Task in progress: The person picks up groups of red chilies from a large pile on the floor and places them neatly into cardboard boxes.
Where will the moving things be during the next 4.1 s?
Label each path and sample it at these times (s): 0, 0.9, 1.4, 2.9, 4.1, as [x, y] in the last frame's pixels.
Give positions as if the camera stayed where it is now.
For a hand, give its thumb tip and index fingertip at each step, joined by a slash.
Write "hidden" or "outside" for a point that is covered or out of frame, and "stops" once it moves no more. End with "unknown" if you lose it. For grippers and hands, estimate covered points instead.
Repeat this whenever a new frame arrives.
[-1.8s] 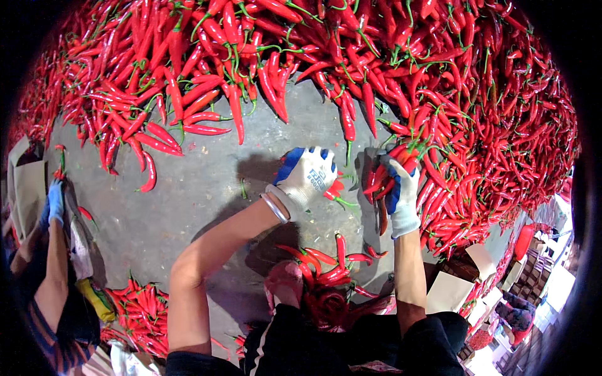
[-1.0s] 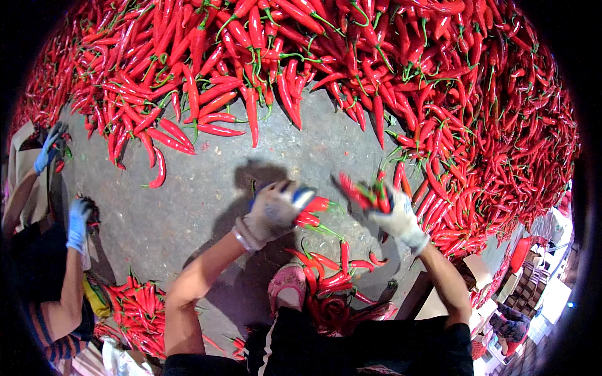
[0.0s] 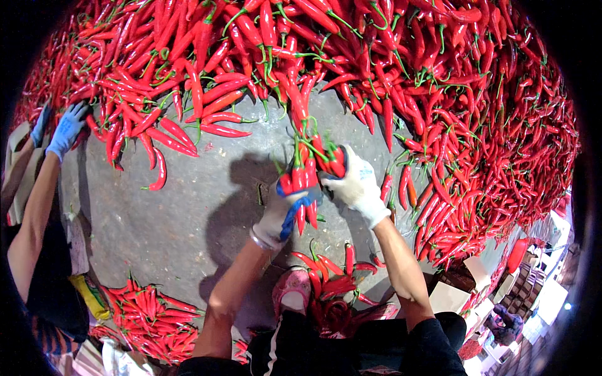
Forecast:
bunch of red chilies: [301, 183] [298, 181] [306, 200] [305, 231] [313, 118]
handful of red chilies: [331, 162] [319, 175] hidden hidden hidden
left hand: [309, 193]/[311, 180] [297, 194]/[297, 186] [303, 216]/[296, 186] [313, 250]/[307, 239] [318, 121]/[310, 115]
right hand: [323, 179]/[338, 152] [309, 186]/[321, 165] [308, 202]/[303, 193] [316, 239]/[318, 221] [326, 110]/[316, 113]

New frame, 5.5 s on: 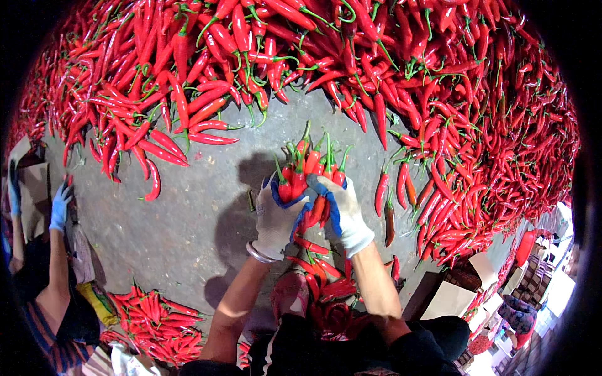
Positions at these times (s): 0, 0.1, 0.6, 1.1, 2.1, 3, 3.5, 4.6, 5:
bunch of red chilies: [309, 179] [311, 180] [306, 195] [321, 197] [430, 211] [456, 330] [445, 346] [447, 343] [448, 334]
left hand: [307, 199]/[292, 177] [310, 197]/[296, 174] [300, 190]/[307, 178] [317, 202]/[320, 171] [422, 234]/[422, 228] [446, 333]/[453, 321] [430, 351]/[428, 352] [430, 351]/[445, 341] [422, 349]/[437, 341]
right hand: [316, 177]/[310, 180] [318, 179]/[313, 185] [320, 184]/[312, 184] [322, 213]/[333, 175] [429, 229]/[421, 204] [451, 339]/[453, 330] [437, 355]/[438, 346] [445, 342]/[451, 344] [439, 337]/[450, 331]

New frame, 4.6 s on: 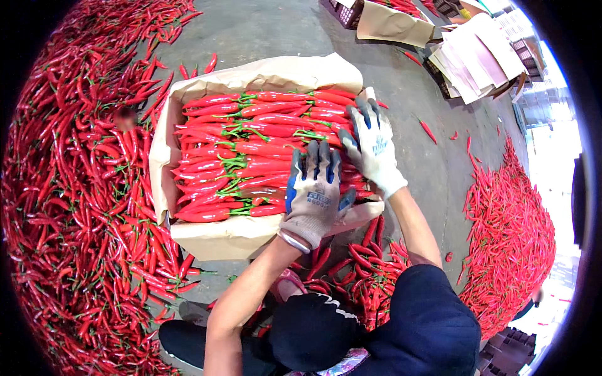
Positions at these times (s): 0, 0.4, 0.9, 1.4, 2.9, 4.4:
bunch of red chilies: [334, 155] [315, 152] [287, 155] [287, 155] hidden hidden
left hand: [353, 191]/[334, 150] [349, 202]/[338, 161] [325, 203]/[319, 172] [251, 168]/[234, 136] [277, 123]/[270, 92] [213, 343]/[201, 339]
right hand: [346, 133]/[353, 109] [337, 148]/[320, 126] [315, 140]/[312, 116] [273, 178]/[267, 139] [326, 143]/[325, 113] [257, 345]/[246, 335]

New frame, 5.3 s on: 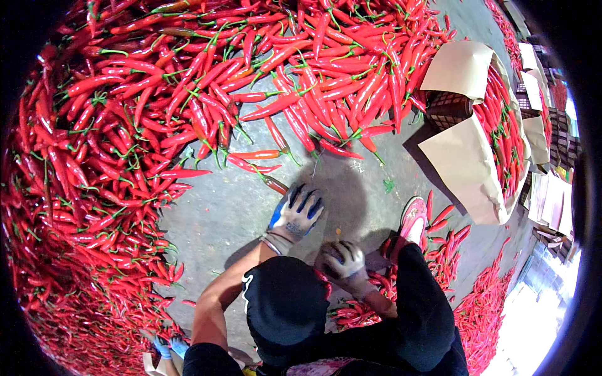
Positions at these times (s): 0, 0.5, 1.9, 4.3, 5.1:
dark brownish chili: [277, 186] [203, 226] [229, 240] stops
bunch of red chilies: hidden hidden [309, 178] [309, 154] [256, 130]
handful of red chilies: hidden hidden [350, 112] [393, 145] [396, 139]
left hand: [312, 218]/[319, 206] [253, 227]/[253, 209] [304, 179]/[307, 157] [322, 153]/[320, 146] [263, 131]/[248, 128]
right hand: [326, 269]/[327, 255] [393, 301]/[394, 291] [344, 125]/[348, 110] [388, 156]/[387, 136] [396, 144]/[380, 129]

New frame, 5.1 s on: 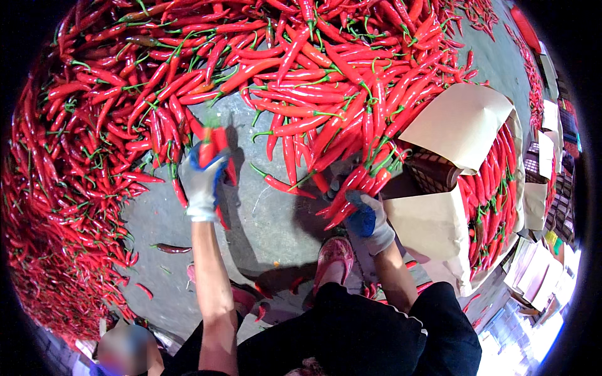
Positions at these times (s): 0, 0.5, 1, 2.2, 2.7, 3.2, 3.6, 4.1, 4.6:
bunch of red chilies: [214, 150] [263, 136] [285, 122] [308, 174] [291, 193] [247, 204] [255, 199] [479, 194] [479, 194]
handful of red chilies: [357, 191] [353, 177] [357, 168] [374, 189] [316, 198] hidden hidden hidden hidden
left hand: [220, 154]/[209, 145] [276, 150]/[262, 127] [284, 137]/[282, 110] [291, 167]/[318, 157] [279, 200]/[273, 178] [250, 208]/[242, 185] [262, 210]/[253, 180] [488, 205]/[497, 177] [517, 157]/[521, 145]
right hand: [354, 197]/[344, 175] [351, 188]/[339, 158] [339, 178]/[343, 155] [364, 195]/[366, 182] [303, 214]/[311, 195] [261, 216]/[264, 188] [263, 223]/[283, 183] [466, 211]/[461, 194] [474, 224]/[465, 212]

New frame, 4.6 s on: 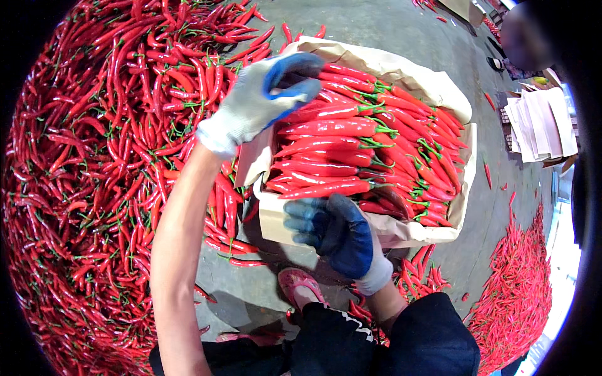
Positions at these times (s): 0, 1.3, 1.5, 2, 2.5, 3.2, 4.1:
handful of red chilies: hidden [226, 174] [219, 177] [187, 167] [199, 150] [176, 173] [161, 169]
handful of red chilies: hidden [204, 226] [199, 240] [184, 245] [203, 217] [205, 208] [179, 256]
left hand: [313, 93]/[318, 70] [208, 230]/[194, 214] [195, 246]/[196, 230] [189, 247]/[177, 238] [200, 226]/[195, 207] [205, 207]/[204, 206] [175, 254]/[176, 238]
right hand: [332, 200]/[308, 200] [223, 186]/[229, 167] [215, 189]/[216, 173] [195, 168]/[181, 160] [200, 162]/[194, 143] [185, 164]/[167, 169] [166, 183]/[173, 163]

